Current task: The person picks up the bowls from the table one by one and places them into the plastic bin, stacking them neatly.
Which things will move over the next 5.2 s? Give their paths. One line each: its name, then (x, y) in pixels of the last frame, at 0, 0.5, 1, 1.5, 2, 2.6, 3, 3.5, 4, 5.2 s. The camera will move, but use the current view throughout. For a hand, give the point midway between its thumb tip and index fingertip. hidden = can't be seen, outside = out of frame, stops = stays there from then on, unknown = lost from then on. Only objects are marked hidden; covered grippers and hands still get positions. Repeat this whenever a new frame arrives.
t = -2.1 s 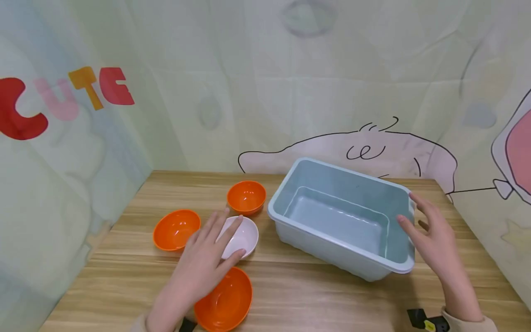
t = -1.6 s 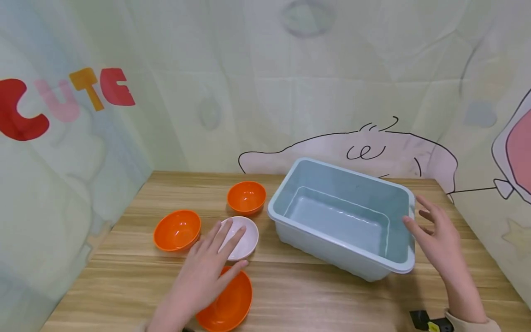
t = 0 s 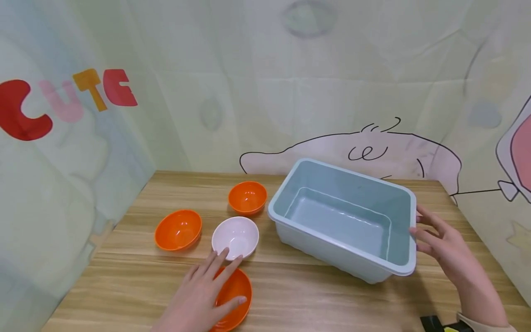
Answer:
orange plastic bowl: (223, 299) (223, 299) (223, 299) (223, 299) (223, 299) (223, 299) (223, 297) (225, 284) (230, 268) (255, 234)
left hand: (236, 273) (239, 280) (241, 287) (241, 294) (239, 296) (239, 296) (239, 294) (240, 280) (244, 268) (266, 240)

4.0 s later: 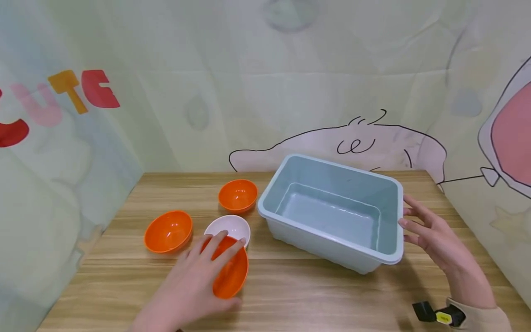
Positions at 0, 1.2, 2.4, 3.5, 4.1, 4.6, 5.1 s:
orange plastic bowl: (220, 267) (243, 232) (274, 192) (305, 176) (323, 177) (331, 186) (334, 196)
left hand: (235, 267) (255, 237) (281, 200) (309, 185) (324, 187) (332, 196) (333, 208)

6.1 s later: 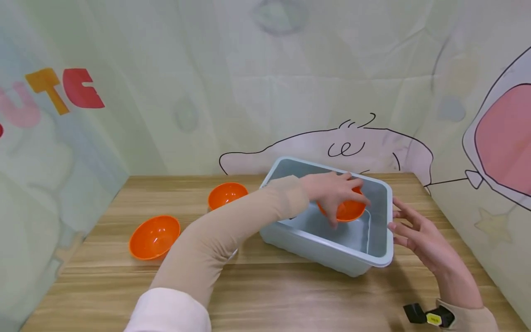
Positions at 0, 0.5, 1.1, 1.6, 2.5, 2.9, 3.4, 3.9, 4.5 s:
orange plastic bowl: (344, 202) (345, 208) (346, 216) (344, 219) (340, 220) stops
left hand: (342, 217) (344, 223) (346, 230) (343, 233) (337, 233) (336, 232) (336, 235) (340, 232) (349, 220)

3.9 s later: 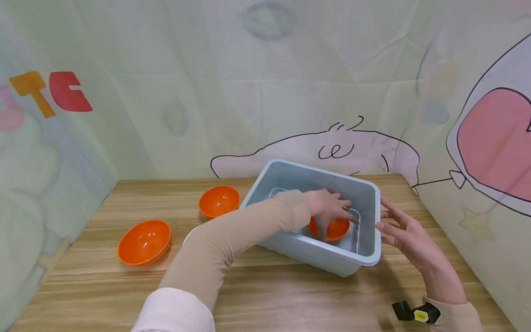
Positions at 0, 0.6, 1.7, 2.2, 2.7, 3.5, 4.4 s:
left hand: (331, 232) (339, 221) (333, 199) (324, 193) (307, 196) (286, 198) (267, 207)

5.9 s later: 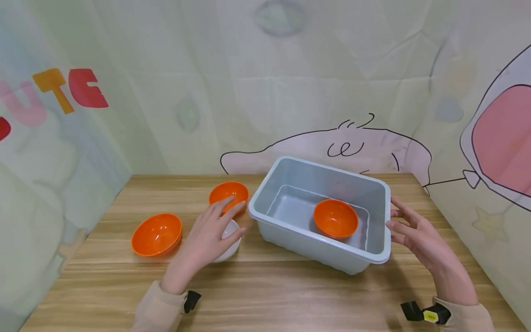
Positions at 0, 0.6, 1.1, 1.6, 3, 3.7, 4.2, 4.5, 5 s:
left hand: (236, 215) (232, 225) (230, 230) (230, 234) stops

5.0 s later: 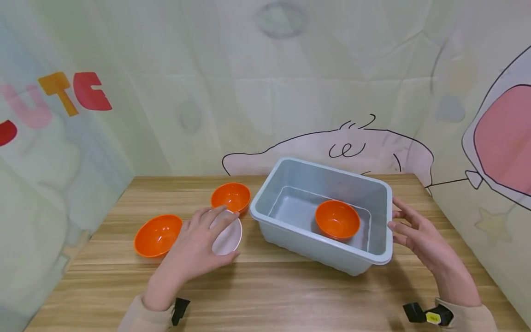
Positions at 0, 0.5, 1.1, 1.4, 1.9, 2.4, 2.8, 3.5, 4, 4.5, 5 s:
white plastic bowl: (217, 233) (221, 226) (229, 214) (236, 206) (244, 198) (254, 191) (269, 188) (293, 187) (305, 185) (317, 184) (328, 183)
left hand: (228, 233) (232, 227) (239, 216) (246, 208) (251, 200) (261, 194) (275, 192) (297, 194) (308, 192) (319, 192) (331, 191)

